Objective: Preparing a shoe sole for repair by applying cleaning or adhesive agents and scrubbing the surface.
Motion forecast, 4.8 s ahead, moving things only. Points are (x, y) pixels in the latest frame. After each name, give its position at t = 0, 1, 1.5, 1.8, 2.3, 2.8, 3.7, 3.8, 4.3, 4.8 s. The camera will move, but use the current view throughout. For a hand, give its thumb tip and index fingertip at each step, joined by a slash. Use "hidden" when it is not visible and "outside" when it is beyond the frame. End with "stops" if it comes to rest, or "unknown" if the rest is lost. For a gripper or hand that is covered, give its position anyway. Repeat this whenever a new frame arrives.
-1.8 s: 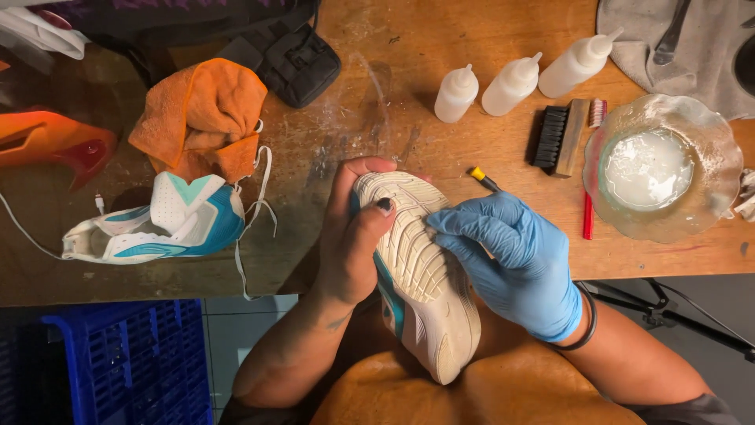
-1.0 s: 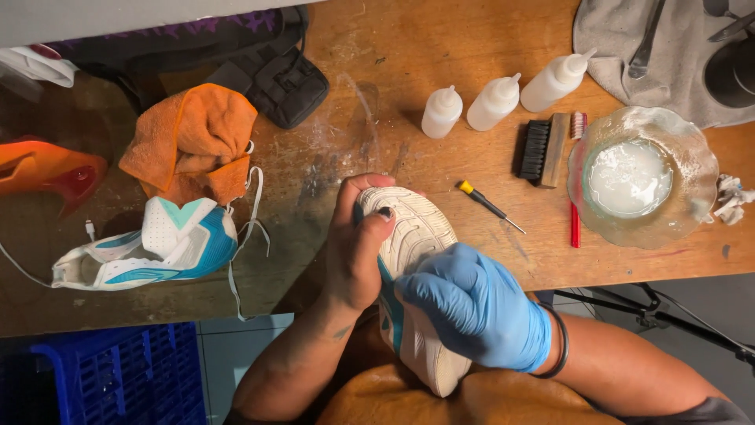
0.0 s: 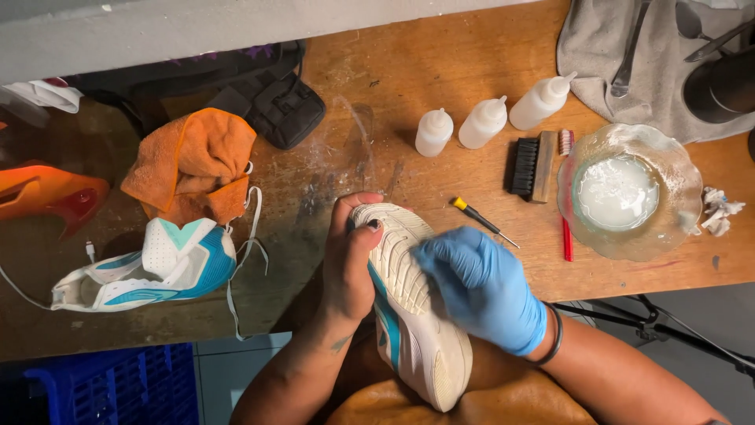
small cotton wad: hidden hidden hidden hidden hidden hidden (418, 270) (418, 263) (440, 258) (459, 254)
right hand: (425, 270)/(418, 262) (418, 275)/(416, 273) (423, 262)/(424, 257) (423, 266)/(425, 261) (426, 259)/(419, 256) (429, 289)/(418, 306) (418, 263)/(419, 270) (419, 258)/(420, 266) (413, 275)/(413, 270) (459, 246)/(457, 255)

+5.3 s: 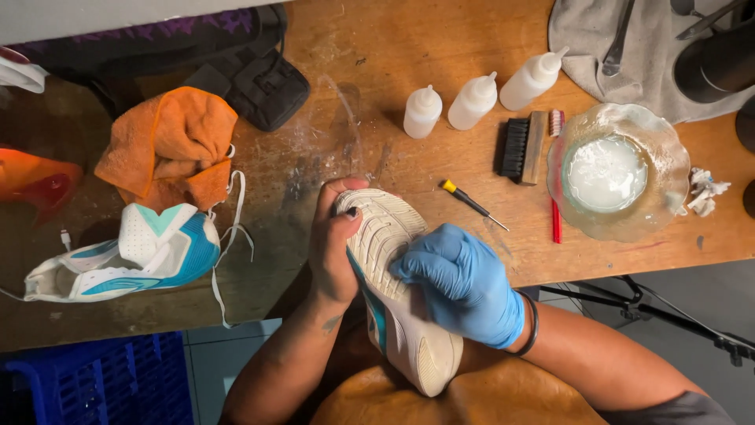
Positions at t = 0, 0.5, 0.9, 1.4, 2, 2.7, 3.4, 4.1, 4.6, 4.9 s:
white and teal sneaker: (399, 292) (395, 285) (397, 268) (396, 261) (397, 262) (317, 331) (338, 323) (379, 296) (385, 283) (386, 286)
translucent squeeze bottle: (422, 112) (422, 112) (422, 112) (422, 113) (420, 117) (511, 205) (394, 123) stops
small cotton wad: (469, 219) (486, 200) hidden hidden hidden hidden hidden (434, 238) (415, 253) (417, 252)
left hand: (369, 213)/(382, 177) (345, 199)/(365, 171) (338, 183)/(362, 166) (339, 183)/(362, 167) (334, 183)/(361, 167) (238, 270)/(273, 228) (253, 254)/(295, 209) (316, 233)/(338, 199) (326, 226)/(347, 194) (325, 226)/(349, 194)
right hand: (412, 259)/(405, 270) (476, 193)/(485, 200) (526, 66)/(527, 63) (457, 81)/(438, 73) (445, 94)/(430, 80) (516, 155)/(515, 149) (404, 92)/(389, 85) (436, 244)/(421, 249) (426, 255)/(408, 258) (423, 261)/(425, 251)

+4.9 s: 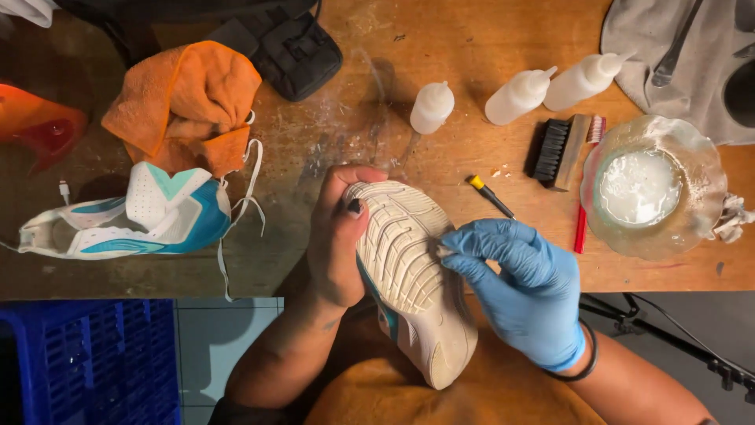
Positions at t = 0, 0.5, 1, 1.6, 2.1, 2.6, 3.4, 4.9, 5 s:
white and teal sneaker: (413, 283) (418, 289) (422, 290) (420, 285) (422, 267) (422, 279) (418, 265) (421, 278) (418, 280)
left hand: (356, 213)/(382, 182) (366, 217)/(389, 185) (374, 218)/(392, 183) (373, 214)/(394, 183) (379, 208)/(400, 181) (380, 198)/(402, 177) (375, 196)/(397, 175) (365, 193)/(387, 176) (367, 193)/(389, 176)
right hand: (450, 262)/(455, 251) (438, 271)/(436, 264) (438, 262)/(435, 248) (424, 267)/(425, 249) (419, 291)/(408, 283) (439, 276)/(431, 264) (419, 262)/(424, 250) (441, 276)/(443, 262) (439, 280)/(441, 267)

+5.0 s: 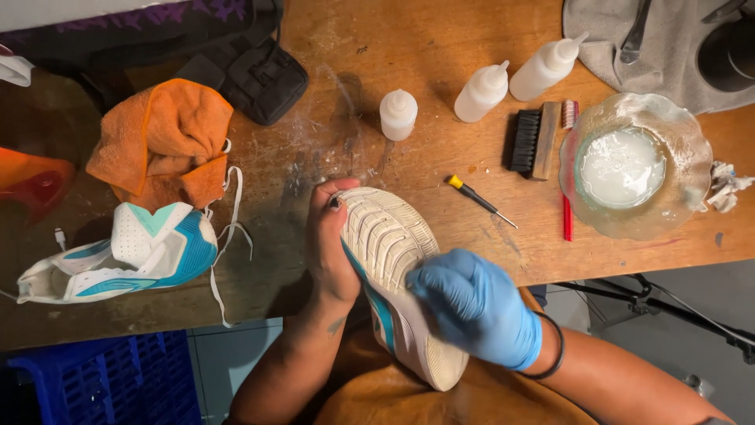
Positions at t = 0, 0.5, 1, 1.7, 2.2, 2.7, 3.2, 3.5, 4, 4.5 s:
white and teal sneaker: (399, 287) (401, 288) (397, 284) (400, 288) (396, 312) (391, 317) (394, 325) (409, 340) (429, 336) (427, 320)
small cotton wad: (420, 264) (421, 265) hidden hidden (449, 280) (474, 262) (504, 241) (443, 291) (449, 271) (455, 251)
left hand: (335, 207)/(357, 187) (335, 206)/(357, 182) (336, 205)/(359, 180) (330, 213)/(358, 182) (337, 247)/(372, 203) (329, 259)/(371, 197) (329, 268)/(371, 197) (357, 291)/(406, 212) (382, 273)/(427, 213) (376, 262)/(421, 210)
right hand: (420, 284)/(419, 271) (429, 273)/(423, 271) (420, 275)/(419, 276) (435, 251)/(427, 245) (452, 284)/(457, 267) (424, 287)/(410, 270) (518, 256)/(522, 248) (471, 294)/(448, 283) (455, 258)/(436, 249) (471, 252)/(460, 244)

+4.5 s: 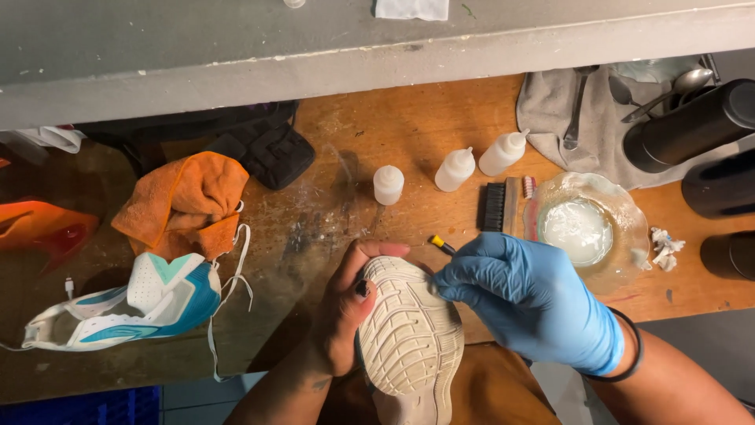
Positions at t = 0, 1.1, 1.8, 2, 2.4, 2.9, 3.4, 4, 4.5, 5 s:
white and teal sneaker: (410, 345) (414, 342) (411, 345) (412, 341) (412, 340) (404, 341) (404, 339) (402, 332) (398, 332) (392, 332)
left hand: (370, 291)/(406, 255) (379, 280)/(411, 253) (377, 275)/(408, 249) (378, 271)/(408, 245) (376, 265)/(410, 241) (364, 270)/(394, 244) (364, 270)/(396, 248) (366, 260)/(394, 239) (356, 253)/(389, 232) (350, 245)/(385, 223)
right hand: (446, 287)/(437, 281) (460, 307)/(434, 296) (470, 310)/(440, 303) (465, 314)/(436, 303) (467, 298)/(445, 295) (442, 299)/(435, 291) (450, 294)/(437, 294) (462, 317)/(438, 310) (464, 309)/(430, 308) (462, 316)/(435, 317)

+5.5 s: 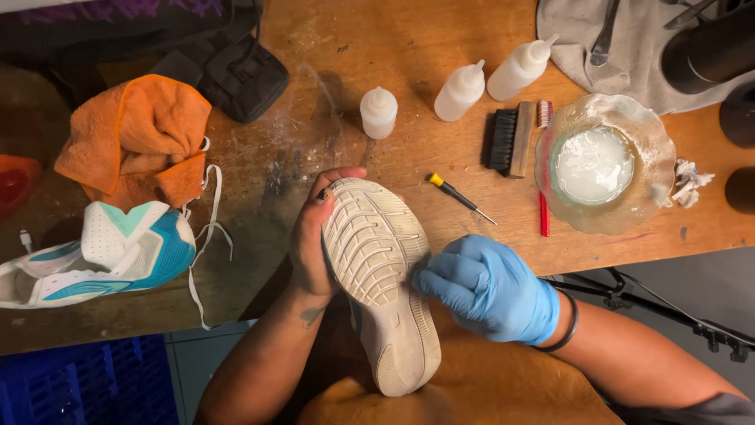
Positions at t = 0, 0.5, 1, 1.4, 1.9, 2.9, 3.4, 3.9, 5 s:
white and teal sneaker: (382, 286) (384, 283) (375, 289) (378, 285) (370, 286) (378, 286) (376, 288) (367, 293) (367, 294)
left hand: (330, 193)/(372, 166) (330, 196)/(363, 175) (312, 198)/(352, 172) (312, 198)/(348, 175) (299, 199)/(331, 178) (314, 198)/(341, 181) (307, 207)/(334, 188) (294, 218)/(320, 195) (300, 220)/(323, 197)
right hand: (455, 282)/(422, 280) (434, 298)/(415, 287) (472, 272)/(441, 272) (444, 286)/(415, 287) (427, 290)/(403, 293) (410, 311)/(392, 297) (407, 313)/(393, 300) (405, 304)/(398, 304) (399, 319)/(389, 309)

